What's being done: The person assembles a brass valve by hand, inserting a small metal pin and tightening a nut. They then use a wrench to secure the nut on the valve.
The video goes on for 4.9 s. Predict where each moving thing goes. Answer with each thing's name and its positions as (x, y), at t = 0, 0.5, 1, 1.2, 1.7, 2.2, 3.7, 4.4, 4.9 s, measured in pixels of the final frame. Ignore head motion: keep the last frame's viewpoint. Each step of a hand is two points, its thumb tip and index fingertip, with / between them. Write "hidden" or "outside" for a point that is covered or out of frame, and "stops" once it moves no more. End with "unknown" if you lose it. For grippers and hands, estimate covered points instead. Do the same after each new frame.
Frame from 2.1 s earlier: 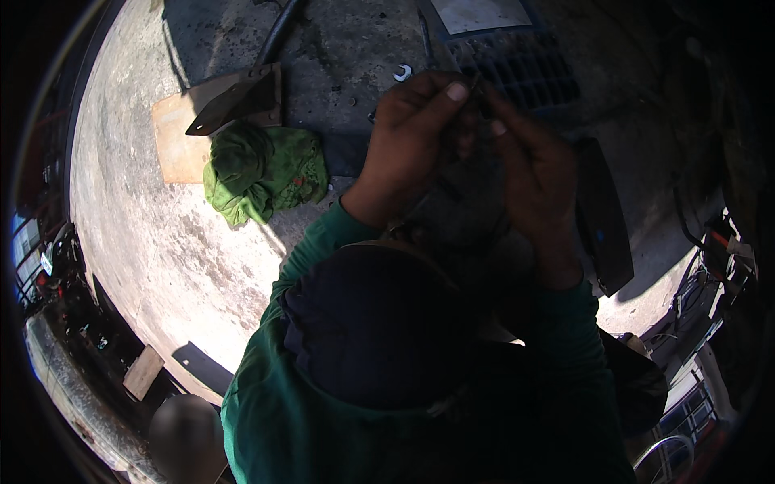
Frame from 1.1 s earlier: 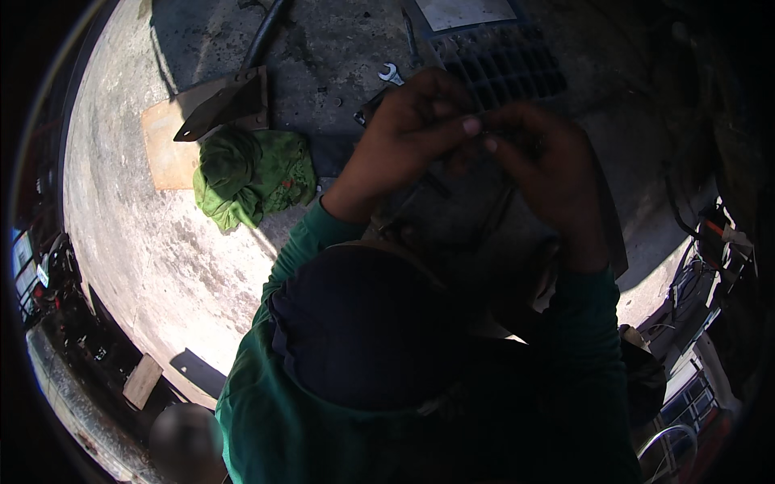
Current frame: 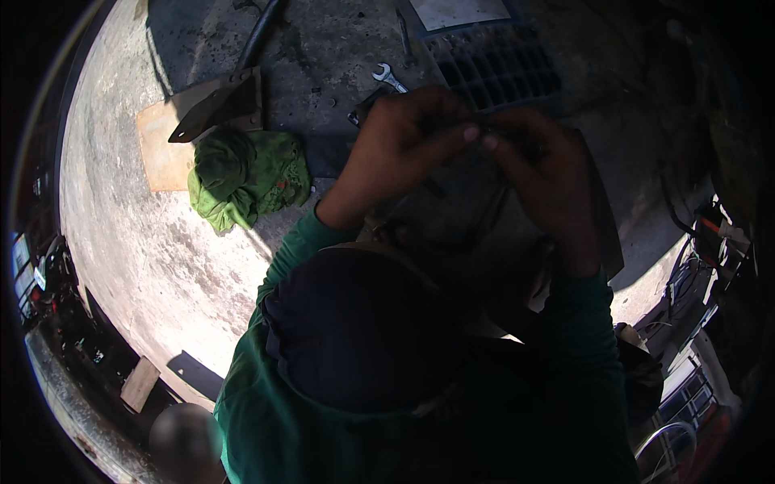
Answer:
small metal valve pin: (481, 127) (483, 124) (470, 112) (458, 99) (455, 97) (441, 92) (489, 137) (491, 123) (493, 124)
left hand: (469, 134)/(466, 123) (467, 130)/(464, 120) (454, 109)/(451, 103) (443, 101)/(442, 96) (439, 100)/(437, 94) (429, 95)/(426, 88) (474, 136)/(470, 126) (474, 124)/(471, 117) (475, 125)/(477, 116)
right hand: (489, 141)/(486, 128) (497, 135)/(493, 122) (515, 128)/(512, 118) (521, 124)/(512, 116) (526, 123)/(512, 118) (531, 126)/(523, 123) (564, 149)/(572, 143) (512, 130)/(508, 128) (511, 125)/(502, 117)

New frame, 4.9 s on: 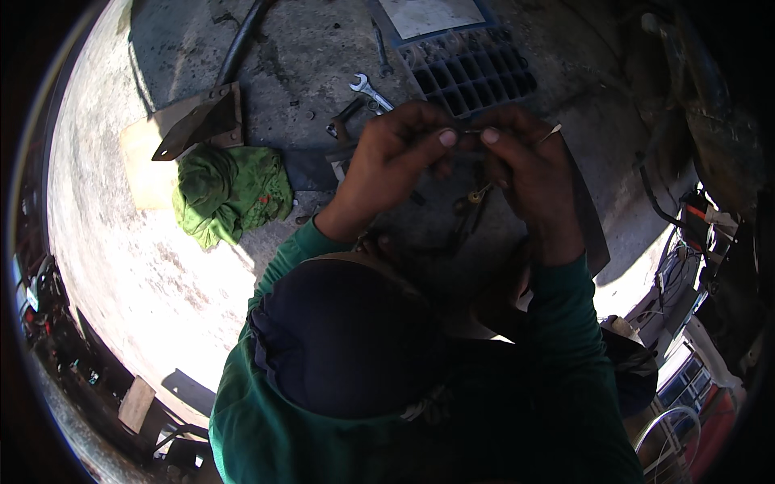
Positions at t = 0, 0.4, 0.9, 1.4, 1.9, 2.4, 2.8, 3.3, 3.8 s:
small metal valve pin: (467, 132) (472, 139) (465, 125) (461, 127) (461, 132) (460, 132) (457, 136) (458, 147) (483, 157)
screwdriver with black and yellow handle: (490, 186) (471, 193) (462, 189) hidden hidden hidden hidden hidden hidden
left hand: (450, 133)/(451, 125) (452, 138)/(457, 134) (450, 131)/(452, 130) (451, 130)/(452, 128) (447, 132)/(444, 126) (444, 137)/(444, 127) (440, 137)/(443, 123) (446, 143)/(452, 131) (478, 160)/(474, 140)
right hand: (485, 132)/(476, 124) (493, 137)/(480, 129) (486, 126)/(473, 120) (464, 137)/(463, 120) (464, 141)/(465, 121) (467, 138)/(466, 126) (533, 116)/(532, 129) (576, 158)/(591, 164) (489, 164)/(487, 150)

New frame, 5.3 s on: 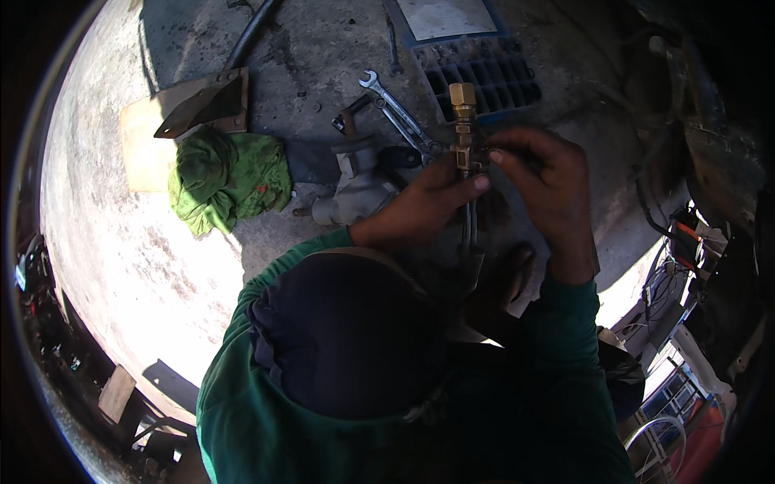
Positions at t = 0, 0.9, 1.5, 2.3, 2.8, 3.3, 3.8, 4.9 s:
brass cutting torch with valve: (467, 179) (467, 178) (453, 175) (444, 159) (454, 163) (464, 173) (465, 175) (451, 163)
screwdriver with black and yellow handle: hidden hidden hidden hidden (572, 217) (579, 219) (590, 224) (535, 209)
left hand: (485, 178)/(494, 168) (479, 176)/(492, 159) (450, 149)/(474, 157) (425, 139)/(470, 148) (481, 176)/(471, 135) (492, 183)/(478, 150) (491, 184)/(479, 152) (476, 172)/(471, 135)
right hand: (500, 154)/(496, 140) (489, 161)/(488, 152) (581, 191)/(584, 189) (552, 152)/(538, 124) (515, 174)/(493, 149) (524, 179)/(504, 155) (525, 189)/(508, 171) (502, 191)/(488, 167)

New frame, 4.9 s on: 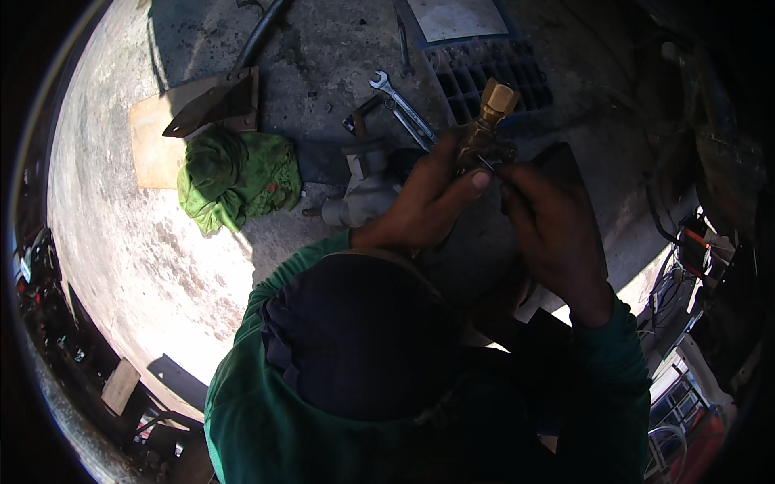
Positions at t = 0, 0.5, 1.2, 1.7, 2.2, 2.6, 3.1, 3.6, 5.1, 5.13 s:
brass cutting torch with valve: (461, 167) (470, 174) (478, 177) (466, 177) (467, 179) (484, 165) (486, 169) (481, 173) (493, 213) (493, 212)
screwdriver with black and yellow handle: (545, 215) (547, 216) (569, 216) (629, 199) (627, 183) (568, 227) (552, 216) (547, 226) (614, 253) (614, 252)
left hand: (486, 177)/(482, 139) (492, 178)/(485, 146) (483, 154)/(497, 164) (469, 131)/(496, 168) (477, 133)/(495, 164) (512, 167)/(499, 139) (517, 171)/(498, 146) (509, 178)/(498, 157) (510, 231)/(490, 207) (510, 230)/(490, 207)
right hand: (512, 196)/(498, 172) (522, 196)/(508, 178) (551, 197)/(534, 161) (525, 160)/(511, 149) (514, 151)/(499, 137) (525, 178)/(515, 158) (517, 177)/(513, 167) (528, 190)/(519, 178) (532, 227)/(520, 215) (532, 228)/(520, 215)

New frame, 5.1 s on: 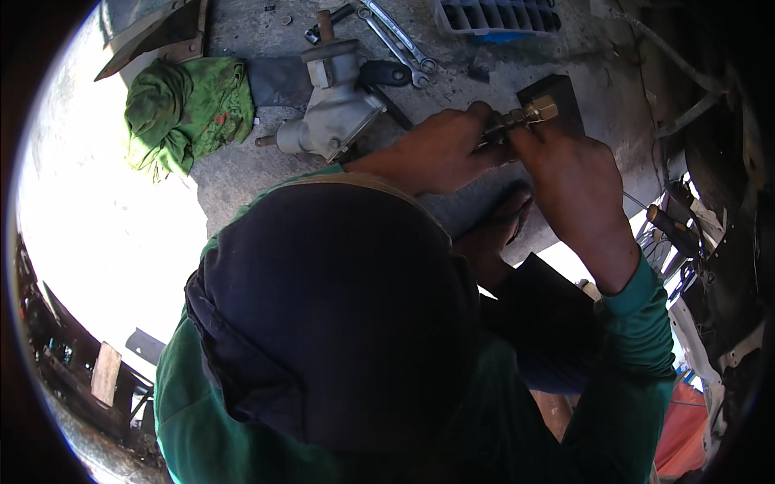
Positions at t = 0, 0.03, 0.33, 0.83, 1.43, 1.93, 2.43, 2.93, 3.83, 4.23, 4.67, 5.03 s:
brass cutting torch with valve: (487, 134) (487, 134) (486, 130) (489, 128) (487, 133) (483, 128) (489, 125) (486, 126) outside hidden hidden hidden
screwdriver with black and yellow handle: (632, 198) (631, 197) (642, 188) (641, 180) (631, 191) (649, 208) (618, 205) (626, 218) hidden hidden hidden hidden
left hand: (508, 156)/(482, 129) (508, 155)/(481, 128) (508, 150)/(482, 128) (510, 151)/(484, 126) (499, 161)/(478, 126) (505, 149)/(482, 128) (511, 147)/(491, 130) (510, 152)/(478, 123) outside/(497, 2) unknown
right hand: (537, 155)/(523, 139) (537, 155)/(523, 139) (552, 133)/(539, 120) (544, 140)/(538, 127) (532, 155)/(523, 142) (569, 143)/(556, 121) (547, 147)/(533, 128) (540, 153)/(525, 137) outside unknown

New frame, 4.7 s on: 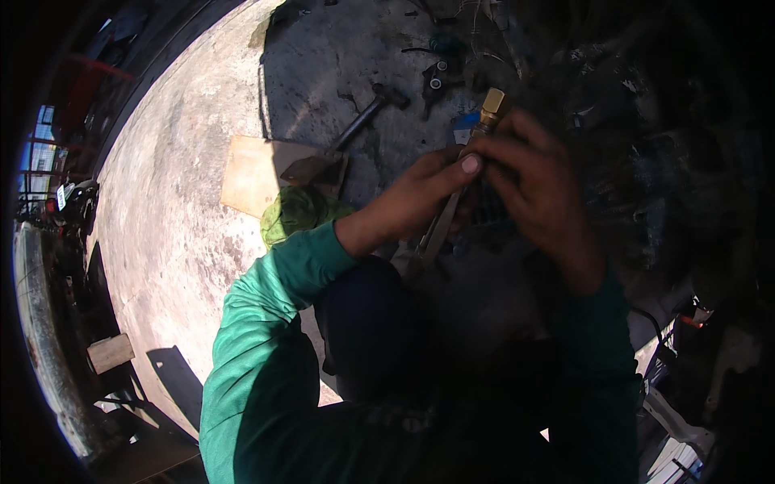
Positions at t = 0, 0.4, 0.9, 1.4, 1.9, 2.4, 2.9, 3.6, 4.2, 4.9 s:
brass cutting torch with valve: (460, 184) (458, 164) (418, 261) (402, 260) (414, 259) (424, 259) (427, 256) (426, 258) (411, 258) (409, 259)
screwdriver with black and yellow handle: hidden hidden (507, 323) (506, 296) (551, 279) (557, 279) (558, 280) (555, 294) (508, 317) (502, 307)
left hand: (476, 154)/(489, 172) (492, 198)/(452, 149) (439, 289)/(420, 248) (429, 288)/(408, 256) (430, 287)/(404, 256) (433, 287)/(412, 257) (433, 288)/(412, 256) (425, 276)/(405, 250) (429, 288)/(400, 255) (428, 287)/(402, 256)
right hand: (485, 164)/(476, 145) (573, 200)/(545, 198) (516, 303)/(497, 292) (482, 275)/(456, 259) (468, 276)/(444, 260) (468, 279)/(445, 262) (471, 282)/(444, 260) (458, 282)/(443, 262) (465, 290)/(442, 267) (457, 288)/(433, 266)

